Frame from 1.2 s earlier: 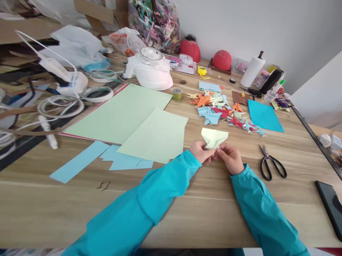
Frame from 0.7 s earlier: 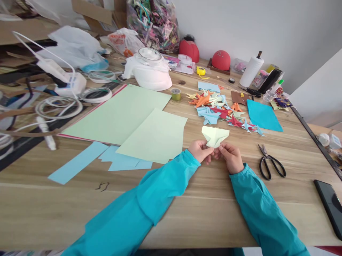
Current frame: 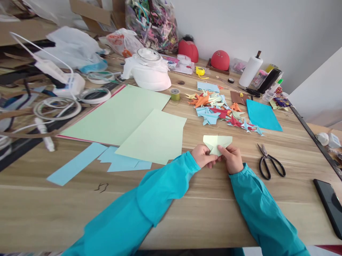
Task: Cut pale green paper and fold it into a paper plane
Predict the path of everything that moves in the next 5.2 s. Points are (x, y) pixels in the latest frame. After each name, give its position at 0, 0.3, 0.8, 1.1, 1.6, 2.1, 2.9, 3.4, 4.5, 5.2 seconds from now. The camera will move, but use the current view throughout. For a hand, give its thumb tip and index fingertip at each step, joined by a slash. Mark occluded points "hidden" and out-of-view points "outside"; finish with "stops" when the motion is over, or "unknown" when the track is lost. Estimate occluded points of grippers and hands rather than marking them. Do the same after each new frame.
pale green folded paper plane: (217, 144) (219, 146) (217, 146) (217, 146) (217, 146) (216, 146) (222, 141) (216, 133) (217, 147) (217, 151)
left hand: (220, 158)/(217, 160) (220, 151)/(212, 158) (217, 142)/(211, 157) (212, 137)/(211, 154) (222, 152)/(215, 158) (219, 142)/(214, 156) (214, 153)/(220, 139) (210, 138)/(210, 138) (211, 141)/(211, 136) (213, 141)/(210, 144)
right hand: (218, 147)/(217, 153) (219, 147)/(219, 152) (223, 144)/(219, 157) (221, 144)/(220, 154) (224, 143)/(221, 153) (217, 147)/(216, 156) (223, 142)/(222, 149) (227, 142)/(222, 148) (219, 148)/(218, 144) (222, 147)/(221, 146)

